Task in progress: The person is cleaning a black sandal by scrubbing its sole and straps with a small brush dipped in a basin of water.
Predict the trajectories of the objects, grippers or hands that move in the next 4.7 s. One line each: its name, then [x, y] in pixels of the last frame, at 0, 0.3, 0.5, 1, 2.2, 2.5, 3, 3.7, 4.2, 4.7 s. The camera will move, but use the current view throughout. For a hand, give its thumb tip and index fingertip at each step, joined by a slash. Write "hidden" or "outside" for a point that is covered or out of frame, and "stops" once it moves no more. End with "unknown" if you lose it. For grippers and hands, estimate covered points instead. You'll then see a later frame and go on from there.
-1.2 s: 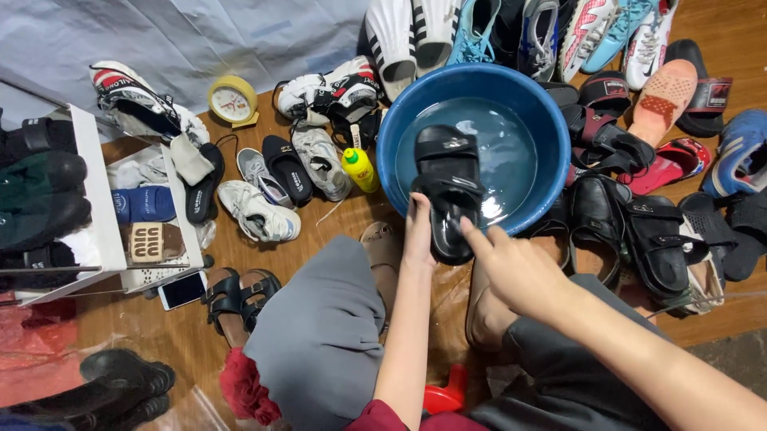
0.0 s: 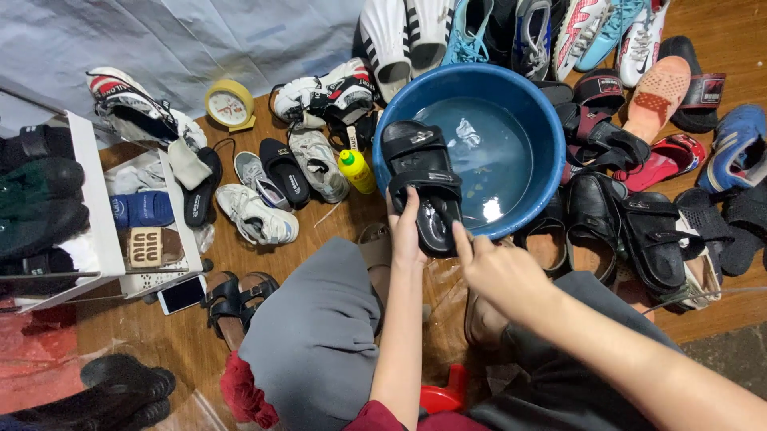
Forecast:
black two-strap sandal: [423, 186] [417, 187] [425, 189] [418, 189] [428, 187] [426, 186] [431, 183] [417, 159] [416, 163] [428, 165]
small dark scrubbing brush: [457, 224] [454, 234] [453, 242] hidden [458, 219] [463, 233] [459, 217] [459, 220] [478, 219] [503, 222]
left hand: [410, 191]/[409, 180] [404, 188]/[405, 179] [417, 182]/[404, 175] [404, 176]/[397, 174] [427, 180]/[407, 173] [425, 182]/[406, 173] [438, 190]/[407, 169] [432, 185]/[405, 169] [428, 189]/[401, 169] [432, 196]/[415, 165]
right hand: [486, 256]/[464, 214] [478, 288]/[458, 244] [472, 271]/[452, 232] [462, 290]/[441, 245] [487, 249]/[463, 217] [485, 271]/[468, 233] [491, 255]/[467, 218] [496, 254]/[471, 227] [521, 225]/[513, 215] [541, 221]/[531, 212]

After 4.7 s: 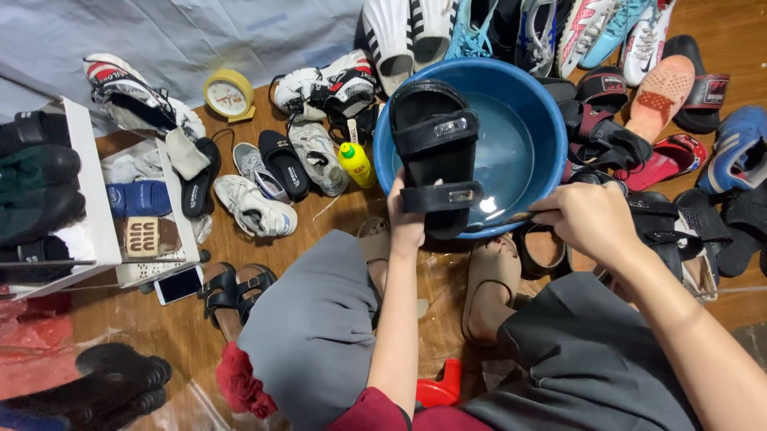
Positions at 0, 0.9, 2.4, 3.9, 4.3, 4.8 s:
black two-strap sandal: [435, 159] [447, 167] [452, 171] [437, 171] [435, 174] [449, 174]
small dark scrubbing brush: [508, 219] [513, 211] [518, 214] [484, 218] [474, 230] [505, 232]
left hand: [437, 191]/[421, 159] [443, 190]/[433, 172] [446, 190]/[442, 178] [426, 173]/[417, 169] [424, 177]/[422, 171] [432, 180]/[439, 170]
right hand: [546, 219]/[536, 210] [536, 217]/[525, 201] [541, 220]/[528, 206] [515, 229]/[519, 237] [505, 245]/[514, 250] [546, 245]/[531, 230]

